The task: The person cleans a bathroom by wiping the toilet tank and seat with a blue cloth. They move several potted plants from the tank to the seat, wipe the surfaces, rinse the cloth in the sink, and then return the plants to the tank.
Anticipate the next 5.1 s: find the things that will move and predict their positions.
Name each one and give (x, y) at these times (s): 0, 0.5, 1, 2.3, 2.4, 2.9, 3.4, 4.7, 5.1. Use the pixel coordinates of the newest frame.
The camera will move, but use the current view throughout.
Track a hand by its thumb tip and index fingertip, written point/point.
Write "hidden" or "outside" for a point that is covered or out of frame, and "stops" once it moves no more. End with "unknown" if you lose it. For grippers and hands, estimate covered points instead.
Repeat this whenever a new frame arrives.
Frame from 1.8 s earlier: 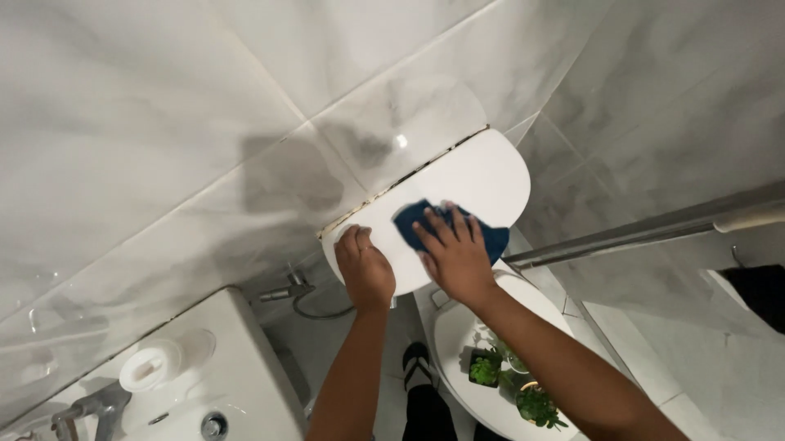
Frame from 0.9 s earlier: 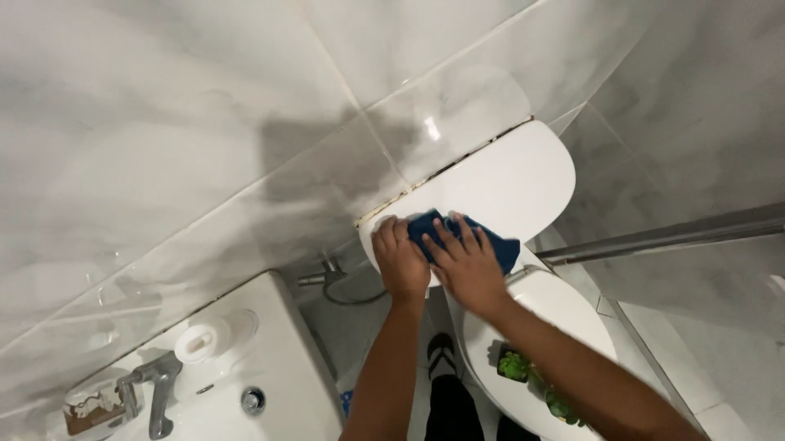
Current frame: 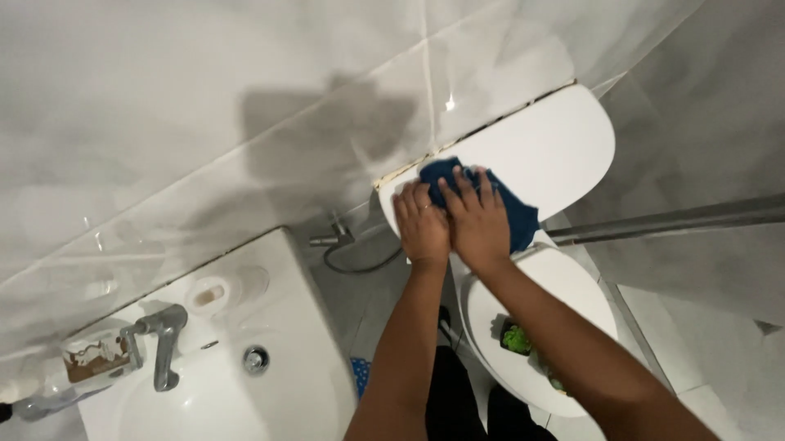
blue cloth: (481, 202) (489, 199) (429, 235) (610, 170) (604, 184) (528, 247) (564, 214) (529, 236) (460, 274)
left hand: (436, 203)/(427, 185) (389, 217)/(389, 200) (397, 219)/(401, 199) (479, 216)/(485, 180) (479, 219)/(486, 183) (473, 231)/(480, 197) (467, 237)/(474, 203) (472, 233)/(478, 199) (470, 232)/(478, 198)
right hand: (444, 213)/(438, 181) (451, 202)/(449, 170) (384, 258)/(377, 241) (645, 153)/(628, 149) (634, 175)/(630, 173) (513, 241)/(557, 241) (596, 169)/(585, 161) (540, 236)/(543, 231) (482, 257)/(482, 255)

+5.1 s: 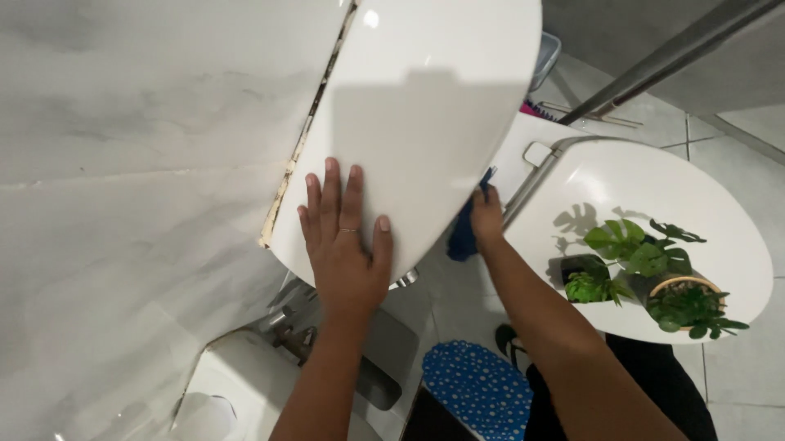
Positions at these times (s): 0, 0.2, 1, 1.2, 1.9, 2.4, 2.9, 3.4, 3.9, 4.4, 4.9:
blue cloth: (466, 227) (519, 140) (555, 164) (538, 183) (458, 327) (324, 399) (269, 296) (381, 215) (452, 236) outside outside
left hand: (382, 220)/(357, 170) (380, 217)/(351, 167) (373, 215)/(338, 164) (368, 212)/(335, 163) (333, 250)/(293, 236) (321, 413)/(299, 388) (296, 309)/(269, 295) (375, 218)/(378, 207) (430, 246)/(425, 227) outside/(470, 437) outside
right hand: (477, 192)/(479, 186) (506, 150)/(522, 133) (499, 152)/(515, 125) (484, 180)/(492, 158) (463, 332)/(466, 287) (290, 322)/(262, 293) (290, 327)/(272, 286) (304, 318)/(276, 296) (287, 336)/(258, 311) (261, 307)/(233, 275) outside

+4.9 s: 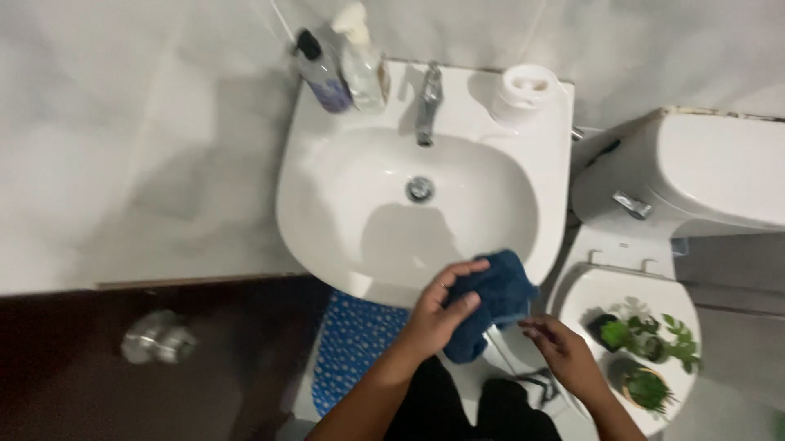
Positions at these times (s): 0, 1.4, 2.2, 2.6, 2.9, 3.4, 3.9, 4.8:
blue cloth: (488, 303) (384, 195) (383, 185) (397, 181) (400, 183) (407, 185) (404, 191) (390, 182)
chrome faucet lever: (432, 83) (432, 83) (417, 89) (434, 92) (434, 92) (434, 92) (434, 92) (388, 94)
left hand: (475, 299)/(482, 267) (396, 205)/(397, 199) (404, 162)/(406, 160) (393, 152)/(398, 155) (380, 153)/(381, 159) (386, 169)/(375, 165) (403, 167)/(394, 172) (397, 169)/(388, 163)
right hand: (535, 334)/(527, 325) (442, 186)/(447, 157) (415, 103)/(419, 90) (416, 167)/(421, 150) (409, 165)/(408, 164) (427, 151)/(421, 158) (435, 176)/(432, 176) (389, 119)/(400, 100)

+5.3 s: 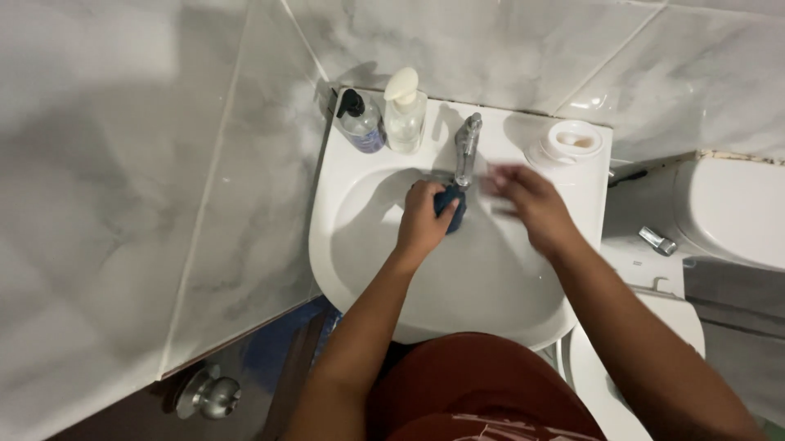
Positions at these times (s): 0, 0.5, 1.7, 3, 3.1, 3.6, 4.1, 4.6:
blue cloth: (450, 207) (492, 243) (488, 246) (487, 264) (487, 268) (477, 272) (476, 265) (488, 273)
left hand: (458, 204)/(445, 194) (503, 250)/(490, 245) (484, 251)/(501, 234) (468, 242)/(477, 239) (472, 245)/(480, 240) (467, 262)/(464, 263) (472, 291)/(471, 256) (471, 249)/(471, 247)
right hand: (495, 180)/(494, 170) (494, 204)/(472, 225) (492, 219)/(485, 231) (482, 249)/(477, 236) (475, 281)/(474, 237) (478, 295)/(483, 257) (492, 278)/(478, 242) (480, 277)/(484, 241)

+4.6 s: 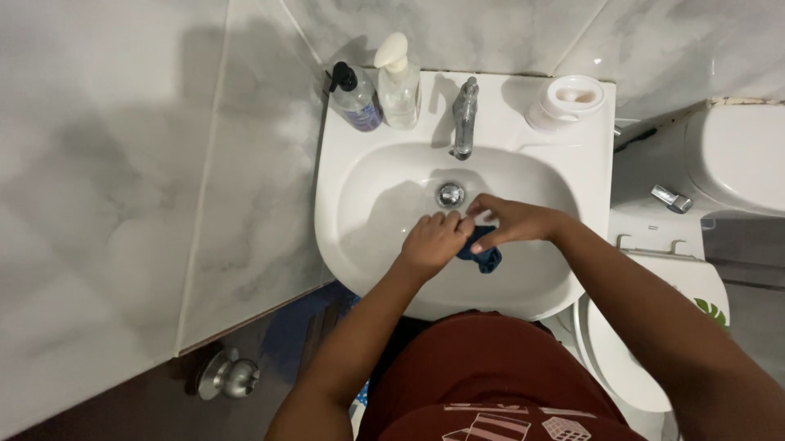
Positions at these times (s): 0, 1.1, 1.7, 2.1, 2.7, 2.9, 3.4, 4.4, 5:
blue cloth: (480, 247) (457, 229) (465, 225) (485, 246) (472, 252) (468, 249) (470, 247) (473, 263) (468, 272)
left hand: (460, 226)/(460, 224) (455, 252)/(451, 232) (452, 249)/(454, 218) (469, 215)/(481, 216) (448, 244)/(468, 227) (453, 257)/(463, 237) (458, 269)/(461, 232) (471, 283)/(469, 258) (459, 287)/(465, 265)
right hand: (469, 251)/(473, 216) (481, 230)/(470, 207) (472, 245)/(470, 201) (493, 234)/(463, 225) (471, 280)/(476, 243) (469, 271)/(480, 243) (475, 275)/(481, 234) (484, 284)/(489, 253) (482, 292)/(484, 259)

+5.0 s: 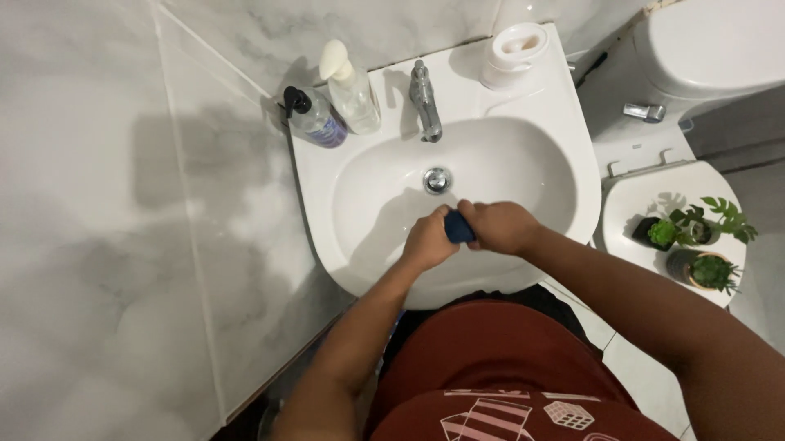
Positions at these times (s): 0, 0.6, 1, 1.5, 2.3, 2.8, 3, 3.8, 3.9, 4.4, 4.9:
blue cloth: (457, 227) (468, 225) (488, 228) (729, 269) outside outside (768, 334) outside outside outside outside
succulent in square black pot: (656, 233) (656, 233) (656, 233) (656, 233) (656, 233) (656, 271) (654, 260) outside outside outside outside
left hand: (453, 244)/(453, 221) (466, 244)/(460, 218) (492, 254)/(481, 208) outside (675, 271)/(689, 244) (645, 280)/(657, 256) (653, 273)/(653, 245) outside outside outside outside
right hand: (477, 241)/(469, 208) (478, 246)/(478, 211) (491, 249)/(498, 216) (704, 227)/(672, 227) outside outside/(781, 344) (779, 341)/(765, 340) outside outside outside outside

